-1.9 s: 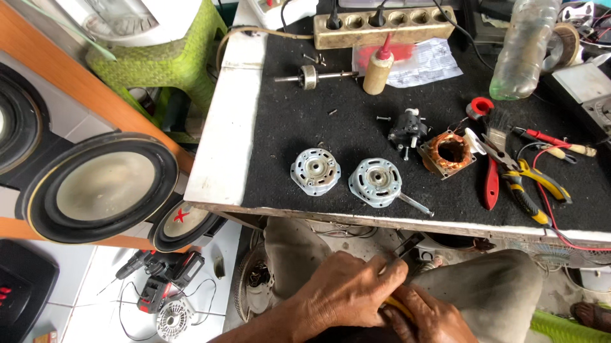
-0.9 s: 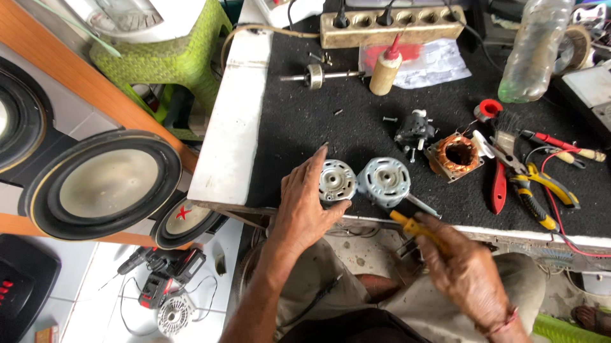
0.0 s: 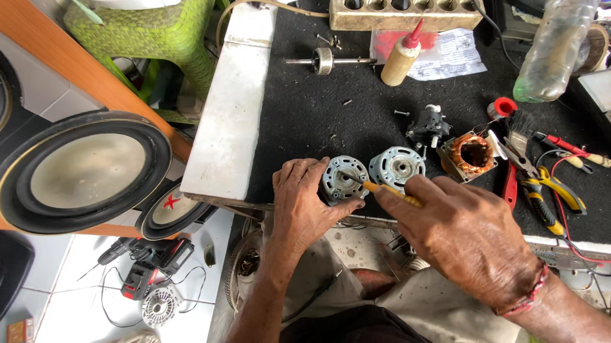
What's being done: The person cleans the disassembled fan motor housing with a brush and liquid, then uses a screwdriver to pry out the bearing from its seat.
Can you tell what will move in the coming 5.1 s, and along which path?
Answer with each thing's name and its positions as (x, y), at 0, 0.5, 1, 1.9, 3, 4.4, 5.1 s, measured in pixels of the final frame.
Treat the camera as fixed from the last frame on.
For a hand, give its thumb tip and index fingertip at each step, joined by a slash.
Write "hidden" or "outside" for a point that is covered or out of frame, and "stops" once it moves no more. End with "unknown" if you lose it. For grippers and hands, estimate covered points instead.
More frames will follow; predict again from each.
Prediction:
yellow-handled screwdriver: (384, 191) (373, 203) (373, 206) (370, 207) (381, 191) (373, 204) (379, 205)
left hand: (363, 201)/(329, 160) (364, 199)/(328, 160) (363, 198)/(328, 160) (362, 201)/(328, 157) (377, 191)/(325, 160) stops
right hand: (401, 211)/(379, 189) (398, 228)/(371, 203) (378, 236)/(369, 210) (382, 233)/(375, 207) (401, 208)/(391, 195) (382, 230)/(375, 205) (395, 236)/(384, 209)

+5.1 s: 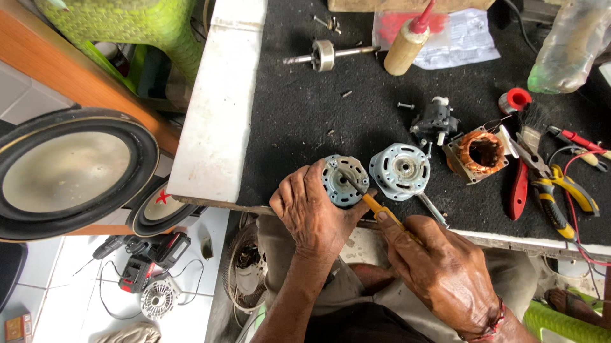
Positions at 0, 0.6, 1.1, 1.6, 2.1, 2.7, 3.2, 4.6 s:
yellow-handled screwdriver: (378, 210) (379, 209) (373, 199) (371, 191) (341, 151) (373, 128) (433, 232) (376, 209)
right hand: (394, 243)/(384, 215) (392, 242)/(382, 215) (387, 231)/(369, 203) (394, 208)/(381, 205) (350, 140)/(386, 156) (390, 130)/(385, 143) (446, 251)/(439, 231) (384, 232)/(376, 206)

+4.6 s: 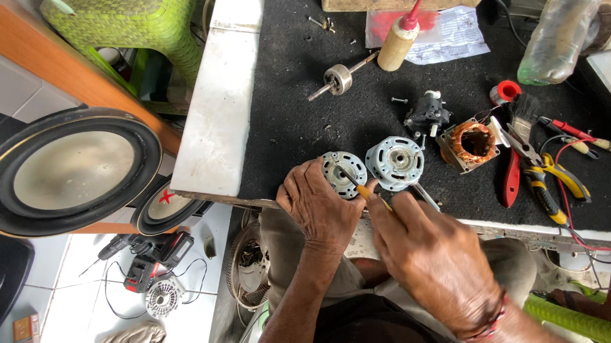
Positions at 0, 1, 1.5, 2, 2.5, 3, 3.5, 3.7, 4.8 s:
yellow-handled screwdriver: (370, 198) (358, 191) (358, 188) (368, 191) (351, 178) (358, 181) (357, 171) (344, 147) (475, 252)
round silver motor end cover: (343, 174) (343, 174) (344, 175) (344, 175) (343, 173) (342, 174) (342, 174) (342, 176) (331, 153)
left hand: (377, 180)/(320, 161) (377, 178)/(320, 160) (376, 178)/(321, 161) (377, 180)/(320, 160) (373, 178)/(321, 159) (379, 181)/(319, 160) (379, 183)/(321, 161) (374, 181)/(320, 162) (362, 171)/(340, 159)
right hand: (378, 220)/(370, 196) (379, 228)/(366, 204) (359, 239)/(368, 203) (386, 229)/(373, 204) (374, 218)/(366, 191) (407, 191)/(399, 192) (363, 198)/(372, 191) (353, 136)/(392, 151) (451, 248)/(443, 227)

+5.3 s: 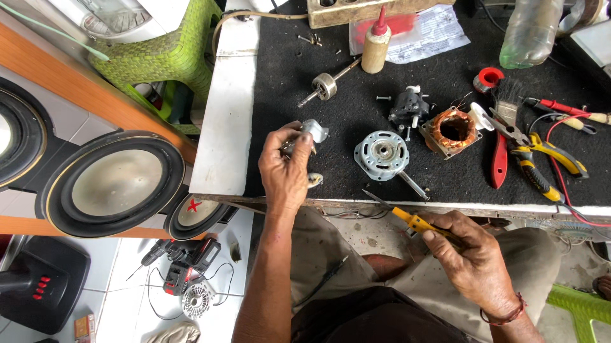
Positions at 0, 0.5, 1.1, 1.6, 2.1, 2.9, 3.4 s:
yellow-handled screwdriver: (416, 222) (408, 186) (434, 174) (445, 177) (399, 183) stops
round silver motor end cover: (305, 137) (255, 135) (249, 135) (245, 140) stops
small metal bushing bearing: hidden (315, 141) (315, 141) (318, 140) (309, 142) (301, 167) (250, 175)
round metal bearing retainer ring: (313, 179) (313, 179) (313, 179) (313, 179) hidden hidden (301, 171)
left hand: (307, 137)/(303, 134) (214, 139)/(254, 122) (252, 127)/(232, 120) (312, 144)/(317, 136) (313, 153)/(308, 139) (310, 175)/(300, 162) (258, 180)/(248, 170)
right hand: (426, 235)/(420, 220) (422, 208)/(435, 181) (440, 183)/(450, 161) (466, 195)/(469, 167) (401, 193)/(397, 179) (344, 168)/(340, 164) (301, 186)/(297, 168)

